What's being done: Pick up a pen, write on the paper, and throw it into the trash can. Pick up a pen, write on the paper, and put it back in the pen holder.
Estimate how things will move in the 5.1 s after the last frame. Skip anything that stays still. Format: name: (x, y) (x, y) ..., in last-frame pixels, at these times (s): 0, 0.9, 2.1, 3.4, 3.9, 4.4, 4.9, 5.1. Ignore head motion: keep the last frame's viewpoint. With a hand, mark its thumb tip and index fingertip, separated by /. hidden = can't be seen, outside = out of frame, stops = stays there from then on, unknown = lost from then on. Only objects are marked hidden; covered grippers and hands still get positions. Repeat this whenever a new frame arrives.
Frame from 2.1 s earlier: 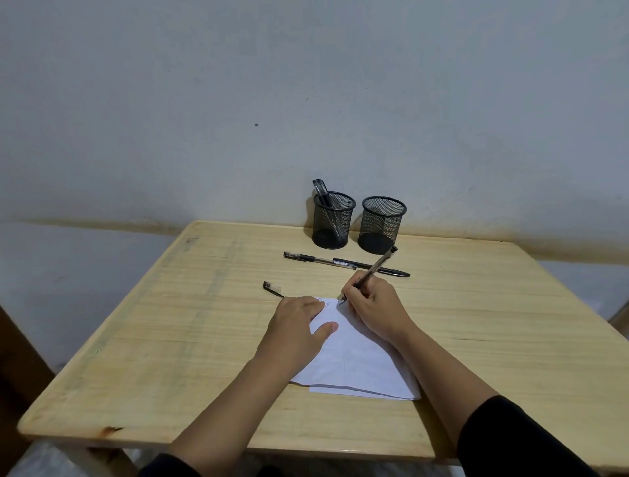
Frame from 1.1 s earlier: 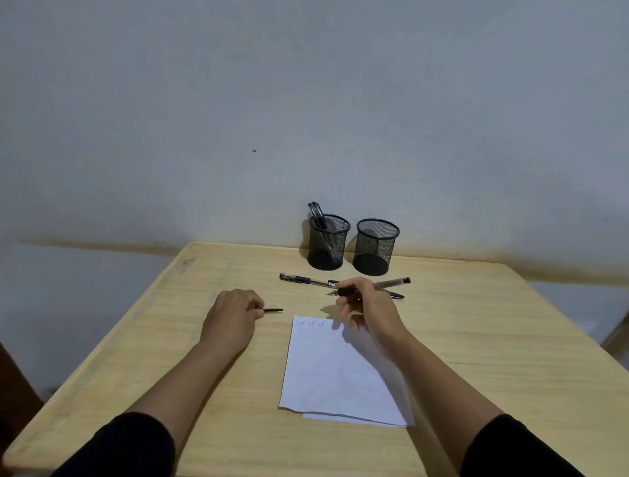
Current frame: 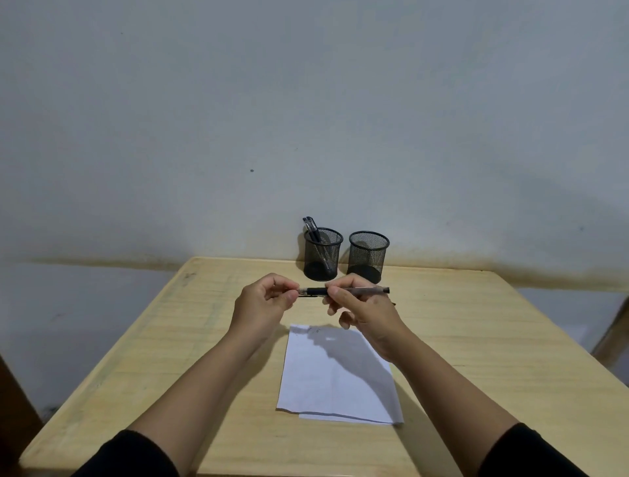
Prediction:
clear gel pen with black grip: (344, 291) (400, 299) outside outside hidden hidden hidden hidden
clear gel pen with white label: (316, 293) (316, 293) (316, 293) (316, 293) (316, 293) (316, 292) (295, 279) (300, 267)
clear pen cap with black clip: (298, 293) (389, 254) hidden hidden hidden hidden hidden hidden
clear pen cap with black clip: (284, 289) (284, 289) (284, 289) (284, 289) (284, 289) (286, 287) (272, 273) (268, 269)
left hand: (295, 294)/(299, 290) (334, 268)/(313, 256) outside (621, 333)/(581, 305) (380, 261)/(359, 246) (281, 287)/(283, 276) (266, 276)/(270, 275) (265, 272)/(270, 267)
right hand: (329, 291)/(326, 291) (397, 280)/(377, 235) outside outside (459, 279)/(472, 268) (318, 291)/(316, 294) (298, 280)/(302, 279) (302, 264)/(303, 266)

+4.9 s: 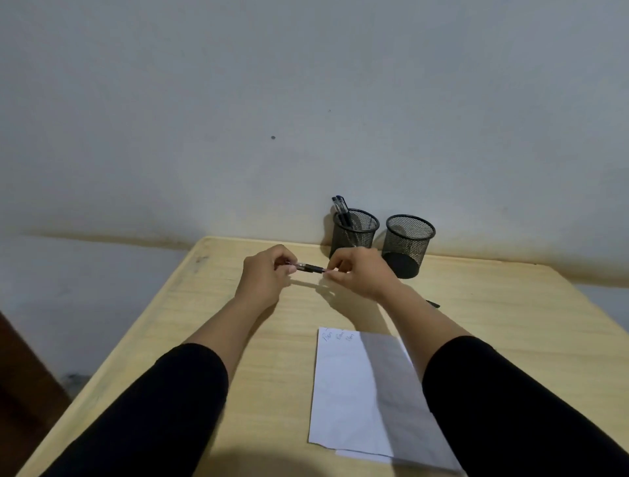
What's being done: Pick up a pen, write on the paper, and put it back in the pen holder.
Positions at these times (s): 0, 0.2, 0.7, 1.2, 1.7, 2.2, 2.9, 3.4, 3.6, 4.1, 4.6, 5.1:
clear gel pen with white label: (322, 270) (332, 262) (406, 262) (418, 261) (421, 256) (454, 250) (432, 292) (414, 305) (401, 308) stops
clear pen cap with black clip: (298, 266) (296, 267) (354, 270) (368, 263) (372, 261) (289, 260) (331, 305) (332, 311) stops
left hand: (290, 268)/(295, 266) (291, 266)/(297, 260) (345, 266)/(356, 260) (358, 257)/(366, 254) (363, 257)/(370, 255) (291, 252)/(296, 254) (327, 296)/(330, 301) (354, 342)/(350, 325) (353, 350)/(345, 325) stops
right hand: (327, 273)/(331, 272) (337, 260)/(337, 261) (372, 255)/(374, 263) (384, 253)/(389, 260) (389, 249)/(393, 257) (408, 239)/(419, 253) (401, 284)/(394, 288) (383, 306)/(382, 319) (373, 319)/(372, 325) (372, 326)/(372, 335) (375, 327)/(374, 335) (379, 322)/(379, 331)

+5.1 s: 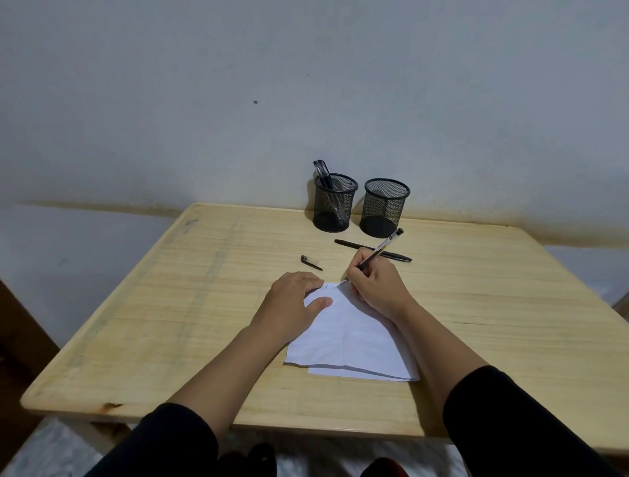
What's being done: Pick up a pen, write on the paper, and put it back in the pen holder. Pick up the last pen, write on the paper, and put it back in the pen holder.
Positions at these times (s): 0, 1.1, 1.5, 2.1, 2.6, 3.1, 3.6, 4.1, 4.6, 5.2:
clear gel pen with white label: (372, 257) (384, 224) (382, 228) (383, 236) (449, 153) (415, 170) (389, 194) stops
solid black pen: (374, 250) (374, 250) (374, 250) (374, 250) (374, 250) (374, 250) (374, 250) (374, 253) (395, 216) (371, 212)
clear pen cap with black clip: (311, 262) (329, 235) (338, 235) (354, 203) (452, 116) (435, 145) (401, 174) stops
solid black pen cap: (401, 258) (401, 258) (401, 258) (401, 258) (401, 258) (401, 258) (401, 258) (405, 252) (384, 175) (320, 212)
left hand: (329, 295)/(322, 274) (327, 239)/(331, 233) (336, 237)/(341, 234) (349, 201)/(359, 196) (403, 194)/(372, 171) (390, 202)/(374, 177) (373, 213)/(368, 192) (348, 251)/(353, 251) (356, 195)/(348, 176) (328, 209)/(330, 211)
right hand: (353, 270)/(352, 277) (365, 223)/(370, 227) (359, 226)/(367, 231) (367, 222)/(360, 218) (443, 142)/(446, 143) (416, 162)/(422, 164) (418, 196)/(419, 196) (390, 255)/(394, 255) (386, 205)/(378, 215) (375, 205)/(368, 208)

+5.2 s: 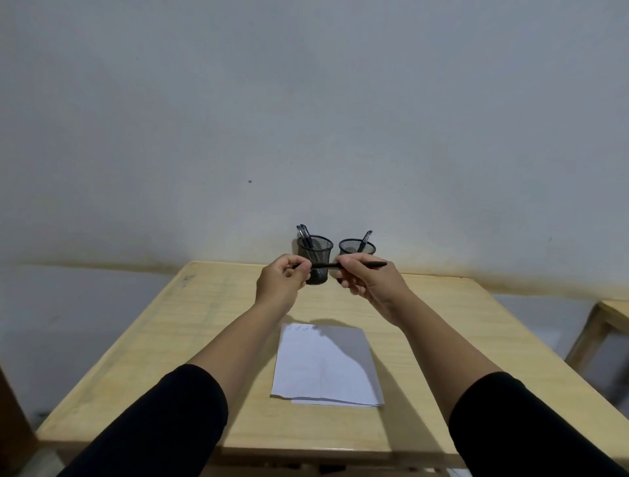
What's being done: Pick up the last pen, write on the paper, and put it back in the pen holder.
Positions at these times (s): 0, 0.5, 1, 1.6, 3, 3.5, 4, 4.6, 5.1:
solid black pen: (339, 266) (380, 261) (373, 288) (360, 302) (351, 303) (360, 294) (354, 268) (351, 264) (348, 274)
solid black pen cap: (300, 266) (255, 275) (291, 306) (281, 302) (281, 302) (281, 302) (292, 289) (315, 275) (314, 274)
left hand: (306, 264)/(308, 265) (262, 273)/(263, 276) (293, 304)/(295, 306) (313, 337)/(308, 321) (312, 338)/(306, 321) (288, 301)/(280, 289) (290, 291)/(293, 288) (317, 277)/(319, 270) (315, 276)/(320, 271)
right hand: (341, 260)/(336, 263) (376, 256)/(366, 258) (359, 287)/(355, 285) (338, 311)/(331, 309) (334, 315)/(332, 324) (341, 299)/(334, 305) (341, 272)/(341, 273) (338, 266)/(341, 267) (341, 275)/(338, 272)

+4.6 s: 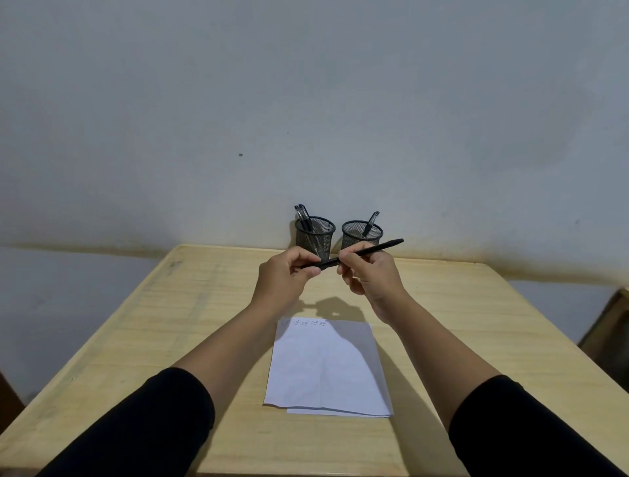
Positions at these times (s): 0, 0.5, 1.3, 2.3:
solid black pen: (357, 254) (353, 266) (405, 211) (370, 231)
solid black pen cap: (314, 266) (313, 265) (388, 188) (377, 216)
left hand: (317, 268)/(319, 259) (314, 266)/(320, 261) (373, 236)/(346, 221) (370, 240)/(346, 222)
right hand: (341, 256)/(345, 257) (345, 266)/(341, 263) (400, 216)/(402, 215) (380, 221)/(382, 226)

